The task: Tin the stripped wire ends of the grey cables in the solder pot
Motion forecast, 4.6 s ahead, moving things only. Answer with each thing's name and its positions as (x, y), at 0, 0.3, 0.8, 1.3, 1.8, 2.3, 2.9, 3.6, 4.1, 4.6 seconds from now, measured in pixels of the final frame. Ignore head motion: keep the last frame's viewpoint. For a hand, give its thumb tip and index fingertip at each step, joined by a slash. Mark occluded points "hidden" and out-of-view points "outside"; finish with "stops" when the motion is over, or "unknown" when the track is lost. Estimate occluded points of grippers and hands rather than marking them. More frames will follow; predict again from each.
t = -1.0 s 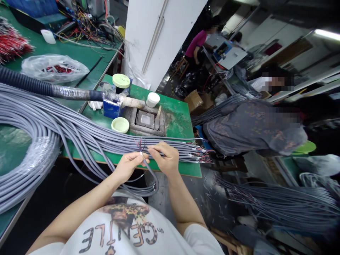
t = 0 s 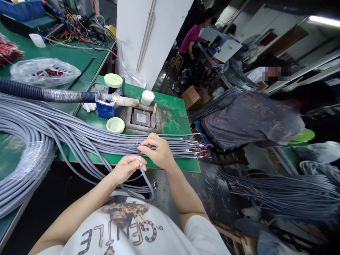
grey cable with stripped wire ends: (147, 179) (147, 179) (146, 180) (145, 181) (142, 176) (149, 168) (151, 125) (139, 123) (157, 113) (159, 116)
left hand: (140, 162)/(145, 164) (139, 162)/(144, 165) (139, 163)/(144, 165) (139, 164)/(142, 169) (134, 158)/(139, 161) (137, 144)/(141, 146) (125, 156)/(129, 152) (123, 156)/(126, 153) stops
right hand: (138, 147)/(140, 149) (140, 148)/(141, 150) (137, 150)/(139, 152) (133, 151)/(136, 154) (139, 153)/(139, 158) (145, 157)/(140, 154) (131, 114)/(128, 116) (115, 113)/(115, 117) (142, 104)/(141, 106) (149, 107)/(148, 109)

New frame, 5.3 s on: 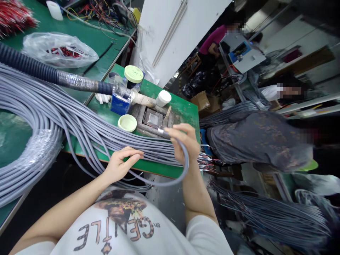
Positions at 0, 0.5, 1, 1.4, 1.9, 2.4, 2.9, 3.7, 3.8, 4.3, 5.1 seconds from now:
grey cable with stripped wire ends: (185, 153) (163, 196) (160, 192) (160, 193) (159, 193) (160, 192) (161, 194) (164, 197) (164, 198) (164, 198) (169, 196)
left hand: (139, 155)/(144, 155) (151, 164)/(152, 172) (153, 170)/(154, 177) (154, 177)/(155, 183) (156, 177)/(156, 181) (160, 174)/(155, 176) (166, 172)/(154, 177) (159, 165)/(154, 172) (158, 164)/(153, 171) (156, 162)/(152, 162) (153, 160)/(151, 159)
right hand: (171, 138)/(166, 133) (163, 189)/(153, 188) (161, 191)/(157, 185) (156, 193)/(155, 191) (156, 192)/(156, 192) (160, 184)/(156, 188) (158, 181)/(156, 190) (158, 179)/(156, 187) (158, 178)/(156, 187) (158, 179)/(156, 186) (156, 168)/(153, 159)

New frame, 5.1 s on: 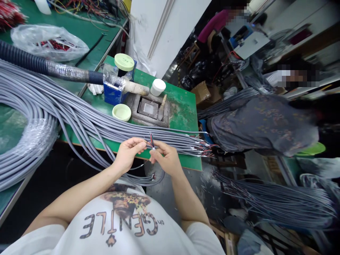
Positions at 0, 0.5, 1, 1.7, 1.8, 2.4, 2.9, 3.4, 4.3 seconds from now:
grey cable with stripped wire ends: (162, 175) (162, 151) (154, 142) (166, 129) (167, 132) (166, 134) (187, 186) (183, 157) hidden
left hand: (146, 144)/(144, 144) (137, 139)/(137, 136) (133, 142)/(134, 141) (133, 142)/(134, 141) (133, 142)/(134, 141) (133, 142)/(135, 141) (142, 152)/(145, 149) (149, 155)/(147, 155) (149, 161)/(148, 163)
right hand: (150, 151)/(147, 144) (139, 121)/(143, 127) (127, 111)/(130, 114) (152, 106)/(156, 109) (155, 107)/(158, 111) (155, 110)/(157, 113) (203, 165)/(197, 169) (174, 160)/(166, 153) (149, 168)/(148, 176)

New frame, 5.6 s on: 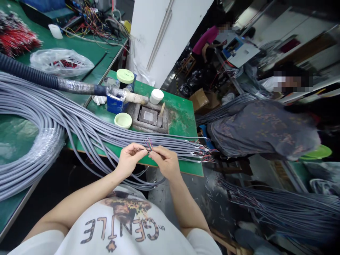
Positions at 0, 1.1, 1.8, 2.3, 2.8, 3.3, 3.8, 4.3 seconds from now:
grey cable with stripped wire ends: (163, 178) (157, 152) (163, 146) (169, 145) (167, 139) (157, 151) (160, 149) (168, 146)
left hand: (147, 151)/(144, 151) (137, 147)/(139, 147) stops
right hand: (151, 152)/(146, 153) (129, 119)/(129, 121) (143, 113)/(142, 116) (157, 117)/(155, 118) (152, 113)/(152, 116) (131, 118)/(129, 120) (138, 114)/(137, 117) (156, 116)/(155, 118)

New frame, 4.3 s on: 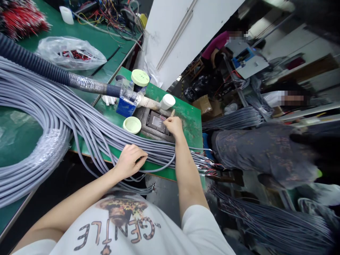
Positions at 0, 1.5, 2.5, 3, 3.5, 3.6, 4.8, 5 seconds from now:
grey cable with stripped wire ends: (174, 155) (181, 172) (170, 190) (168, 177) (160, 186) (160, 189) (188, 156) (185, 142)
left hand: (146, 157)/(147, 157) (159, 150)/(159, 156) (168, 164)/(169, 168) (160, 160)/(161, 159) (148, 158)/(153, 157) (150, 159)/(156, 157) (157, 157)/(154, 140) (147, 160)/(150, 153)
right hand: (165, 123)/(163, 124) (166, 167)/(162, 166) (161, 157)/(166, 155) (177, 161)/(173, 161) (162, 173)/(153, 172) (155, 177)/(148, 176) (171, 139)/(164, 136) (165, 124)/(159, 123)

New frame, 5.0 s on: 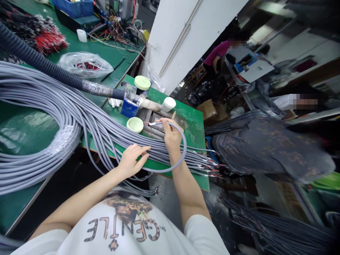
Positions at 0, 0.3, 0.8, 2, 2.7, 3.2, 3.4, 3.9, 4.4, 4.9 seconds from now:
grey cable with stripped wire ends: (183, 137) (173, 130) (168, 128) (186, 128) (190, 139) (160, 187) (159, 189) (164, 193) stops
left hand: (148, 155)/(151, 149) (145, 155)/(148, 153) (145, 156)/(148, 155) (145, 156)/(149, 154) (145, 155)/(148, 153) (150, 162)/(150, 168) (150, 164)/(150, 170) (155, 169)/(150, 176) (157, 169)/(151, 176) (155, 172)/(152, 176)
right hand: (165, 121)/(159, 120) (151, 115)/(148, 116) (144, 115)/(142, 117) (175, 116)/(172, 117) (178, 126)/(172, 123) (157, 181)/(148, 180) (157, 184)/(147, 183) (162, 174)/(159, 171) (156, 162)/(153, 164) (160, 173)/(158, 169)

